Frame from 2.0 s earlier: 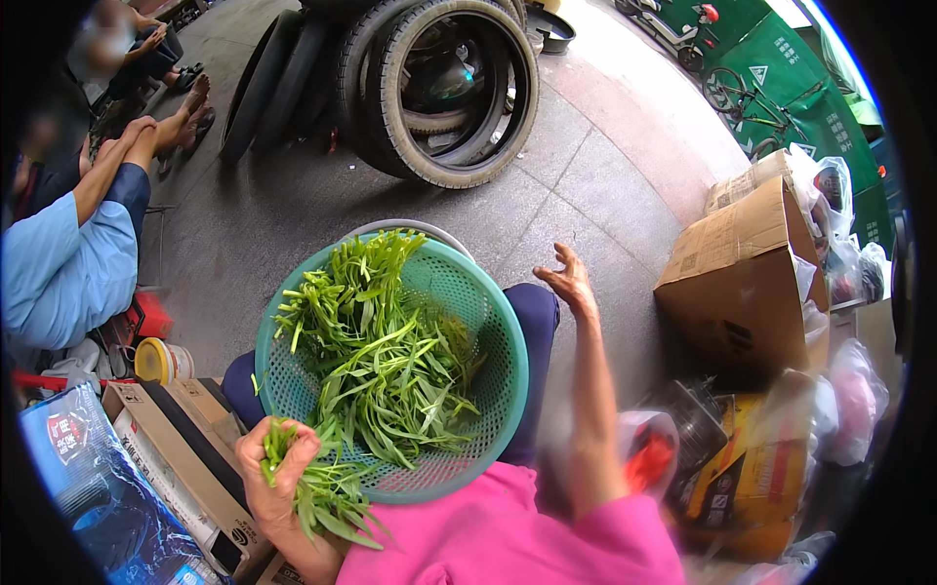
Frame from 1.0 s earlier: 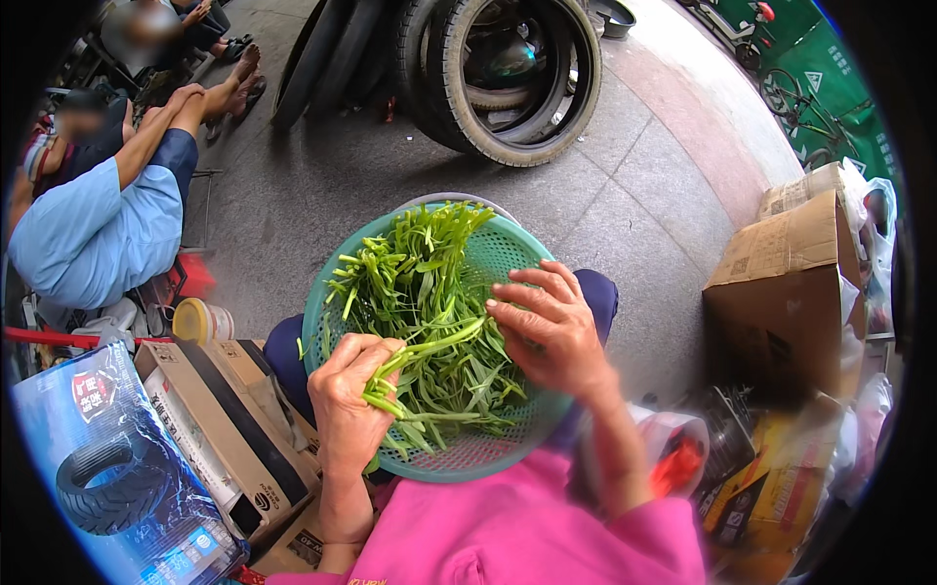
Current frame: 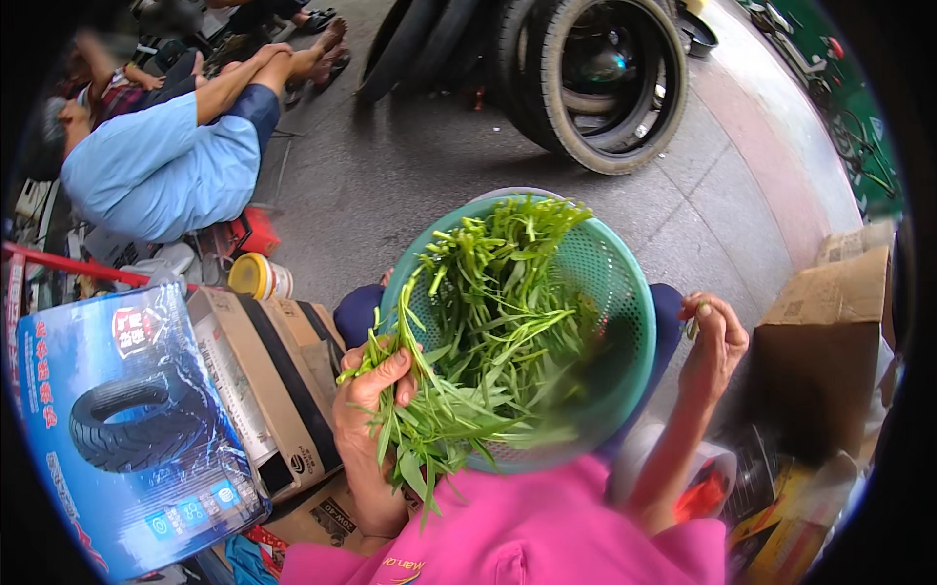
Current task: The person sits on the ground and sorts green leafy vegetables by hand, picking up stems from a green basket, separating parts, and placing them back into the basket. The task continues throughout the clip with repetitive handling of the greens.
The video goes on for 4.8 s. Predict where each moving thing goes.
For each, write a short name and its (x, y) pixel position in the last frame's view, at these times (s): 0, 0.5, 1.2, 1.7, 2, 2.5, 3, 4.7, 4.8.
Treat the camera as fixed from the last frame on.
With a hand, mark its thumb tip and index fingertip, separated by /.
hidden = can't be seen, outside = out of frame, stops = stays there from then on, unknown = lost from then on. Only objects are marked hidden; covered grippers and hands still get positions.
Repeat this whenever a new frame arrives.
bunch of green leafy stems: (417, 402) (402, 408) (449, 393) (459, 395) (462, 405) (454, 411) (433, 409) (472, 413) (472, 414)
left hand: (405, 350)/(415, 346) (373, 333)/(396, 324) (451, 345)/(456, 337) (466, 348)/(467, 346) (462, 359)/(462, 353) (445, 380)/(445, 360) (416, 390)/(417, 371) (490, 378)/(477, 369) (495, 381)/(482, 371)
right hand: (700, 310)/(689, 308) (632, 333)/(633, 309) (603, 339)/(610, 311) (496, 389)/(496, 375) (500, 386)/(506, 376) (502, 401)/(508, 397) (581, 370)/(575, 369) (566, 356)/(576, 283) (559, 359)/(570, 284)

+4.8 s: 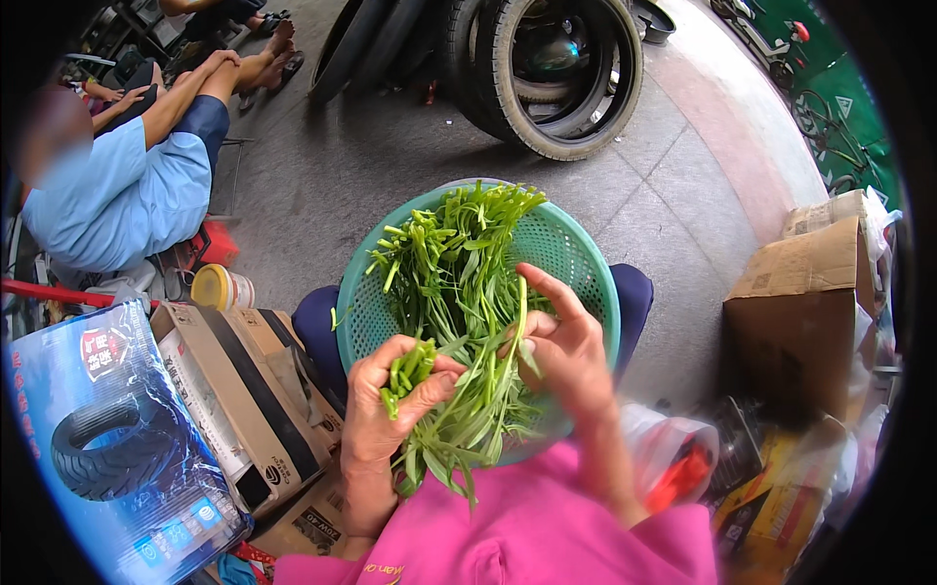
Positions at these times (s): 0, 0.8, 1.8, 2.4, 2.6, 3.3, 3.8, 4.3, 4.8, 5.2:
bunch of green leafy stems: (435, 409) (416, 396) (389, 414) (400, 387) (376, 409) (363, 421) (429, 398) (421, 403) (413, 422) (427, 420)
left hand: (454, 374)/(441, 364) (394, 364)/(411, 337) (342, 333)/(371, 352) (382, 336)/(387, 331) (341, 341)/(360, 344) (335, 380)/(339, 380) (440, 359)/(430, 348) (423, 360)/(426, 348) (428, 381)/(432, 371) (449, 385)/(456, 375)
right hand: (518, 346)/(525, 270) (530, 334)/(542, 258) (498, 312)/(492, 278) (441, 380)/(434, 359) (477, 375)/(464, 359) (484, 275)/(471, 263) (462, 336)/(435, 292) (454, 318)/(448, 284) (484, 368)/(473, 351) (499, 350)/(490, 344)

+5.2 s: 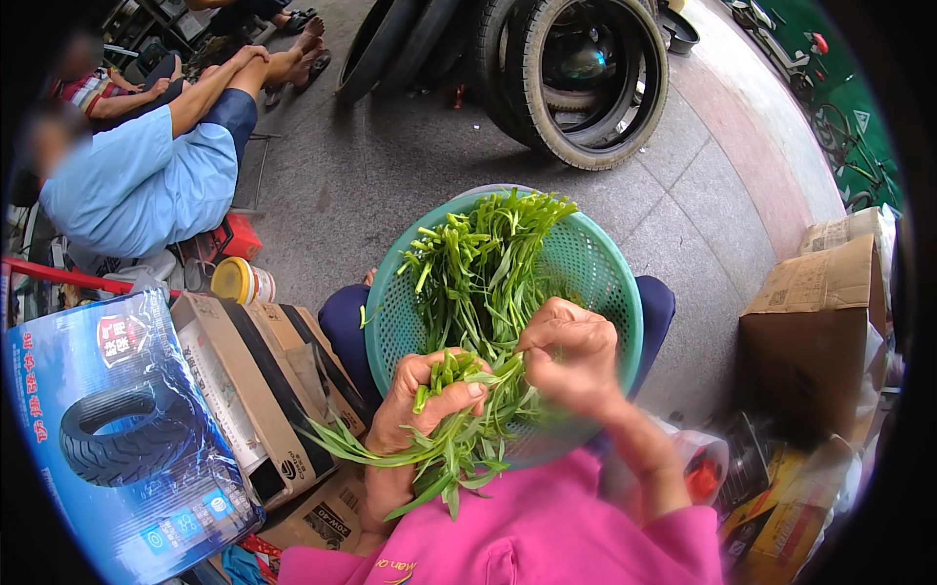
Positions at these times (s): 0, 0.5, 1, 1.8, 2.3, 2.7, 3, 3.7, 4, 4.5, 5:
bunch of green leafy stems: (454, 421) (453, 414) (427, 414) (451, 405) (444, 384) (453, 380) (460, 393) (480, 402) (421, 356) (391, 186) hidden
left hand: (478, 387)/(485, 378) (475, 371)/(475, 367) (428, 369)/(435, 362) (474, 370)/(473, 352) (445, 337)/(446, 326) (453, 332)/(448, 325) (477, 358)/(472, 346) (494, 373)/(492, 355) (425, 319)/(408, 292) (388, 155)/(375, 149) (423, 175)/(421, 186)
right hand: (528, 355)/(520, 349) (496, 367)/(506, 362) (601, 129)/(604, 128) (500, 377)/(487, 348) (571, 326)/(572, 315) (495, 369)/(490, 362) (488, 379)/(484, 372) (529, 349)/(523, 343) (577, 293)/(578, 273) (634, 260)/(634, 260) (634, 258)/(636, 256)

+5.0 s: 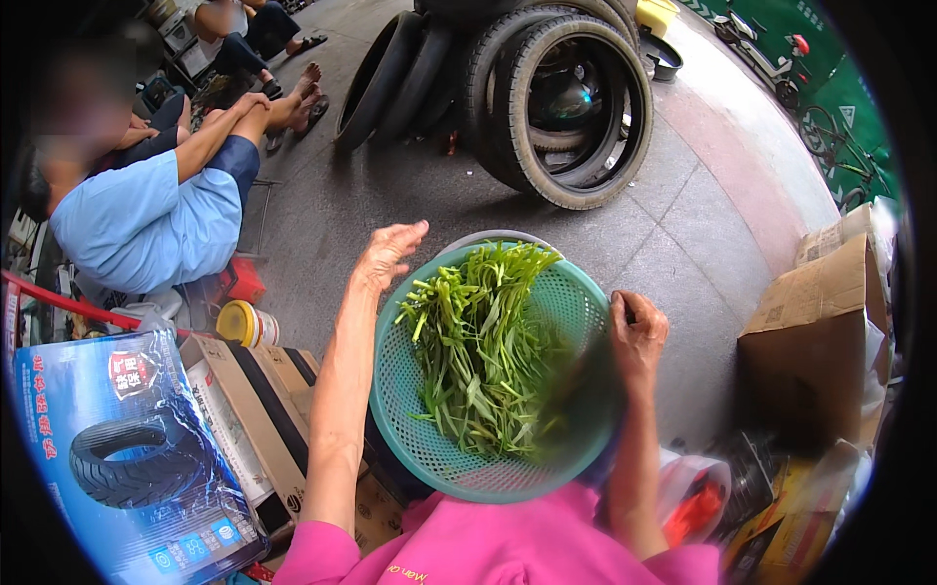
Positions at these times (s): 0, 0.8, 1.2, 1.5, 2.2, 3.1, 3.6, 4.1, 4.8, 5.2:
small bunch of green leafy stems: hidden hidden hidden hidden hidden hidden (486, 352) (462, 388) (465, 382) (478, 417)
left hand: (416, 228)/(416, 238) (470, 340)/(457, 317) (472, 331)/(450, 313) (422, 398)/(396, 375) (401, 405)/(401, 398) (463, 358)/(458, 334) (493, 364)/(465, 317) (463, 380)/(474, 350) (482, 391)/(482, 374) (488, 404)/(487, 391)
right hand: (619, 299)/(621, 296) (503, 340)/(498, 313) (504, 340)/(516, 312) (543, 360)/(559, 330) (503, 441)/(505, 425) (514, 344)/(500, 328) (510, 347)/(502, 322) (538, 330)/(544, 303) (533, 343)/(530, 339) (561, 356)/(560, 360)

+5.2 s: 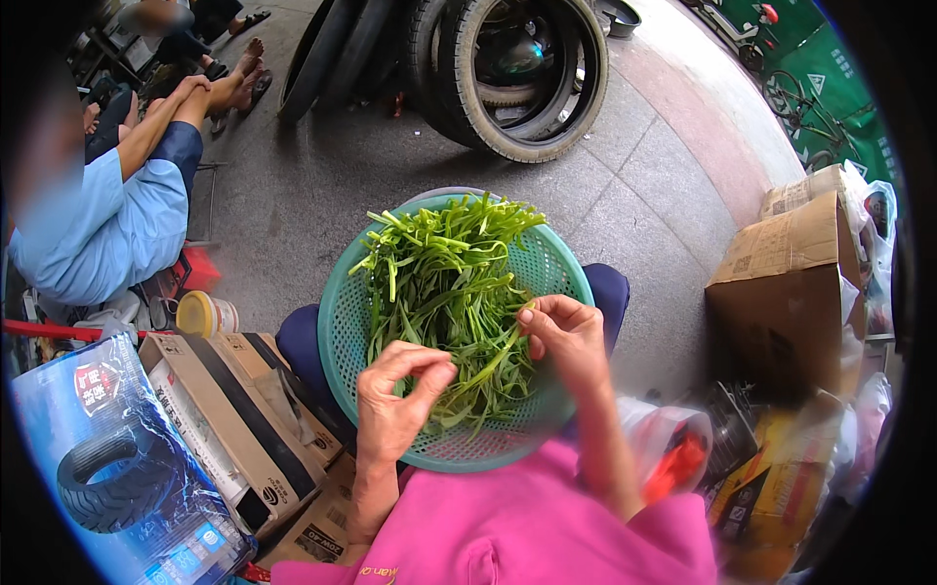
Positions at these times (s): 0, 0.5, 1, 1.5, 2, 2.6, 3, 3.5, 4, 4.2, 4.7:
small bunch of green leafy stems: (439, 383) (443, 359) (482, 381) (389, 367) (420, 354) (438, 356) (449, 385) (420, 370) (384, 379) (366, 380) (439, 394)
left hand: (448, 368)/(445, 353) (435, 369)/(439, 354) (474, 397)/(473, 379) (342, 338)/(351, 322) (408, 346)/(406, 345) (396, 346)/(397, 322) (420, 382)/(438, 365) (412, 359)/(426, 362) (417, 368)/(405, 373) (394, 360)/(389, 367) (477, 384)/(466, 372)
right hand: (521, 310)/(521, 315) (509, 360)/(502, 344) (542, 350)/(534, 349) (535, 332)/(536, 330) (438, 380)/(441, 358) (459, 373)/(453, 386) (459, 389)/(475, 396) (461, 357)/(453, 338) (501, 291)/(503, 286) (551, 301)/(543, 293) (505, 301)/(492, 281)

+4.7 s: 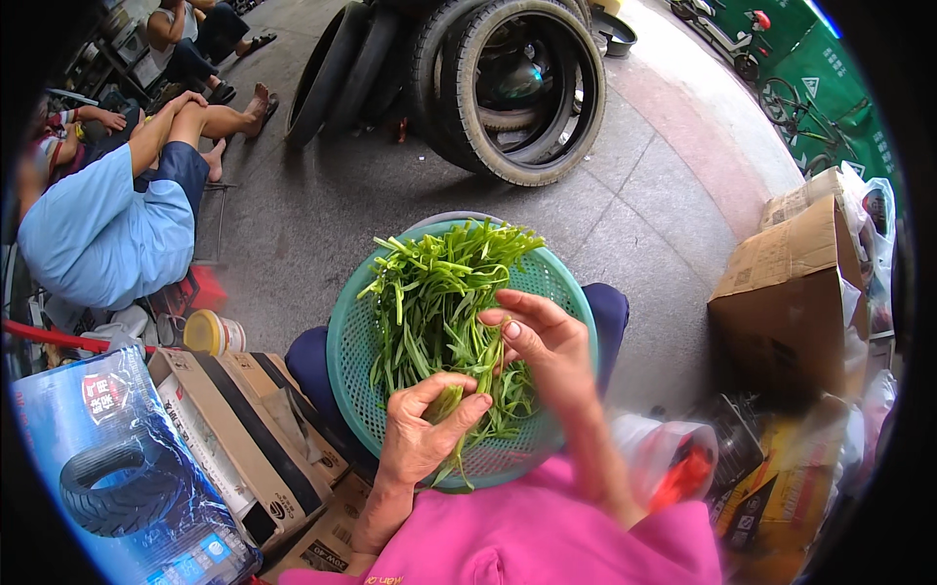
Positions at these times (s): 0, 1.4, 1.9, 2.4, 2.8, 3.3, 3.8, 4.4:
small bunch of green leafy stems: (447, 409) (444, 415) (365, 412) (380, 418) (399, 410) (416, 425) (412, 397) (409, 391)
left hand: (483, 400)/(473, 389) (460, 405)/(450, 392) (355, 375)/(368, 361) (363, 369)/(384, 358) (389, 362)/(407, 353) (415, 373)/(440, 364) (403, 349)/(418, 342) (392, 334)/(408, 330)
right hand: (509, 320)/(497, 301) (476, 359)/(482, 359) (587, 234)/(585, 240) (519, 220)/(518, 230) (509, 247)/(506, 241) (466, 345)/(465, 333) (534, 192)/(538, 191) (531, 195)/(529, 199)

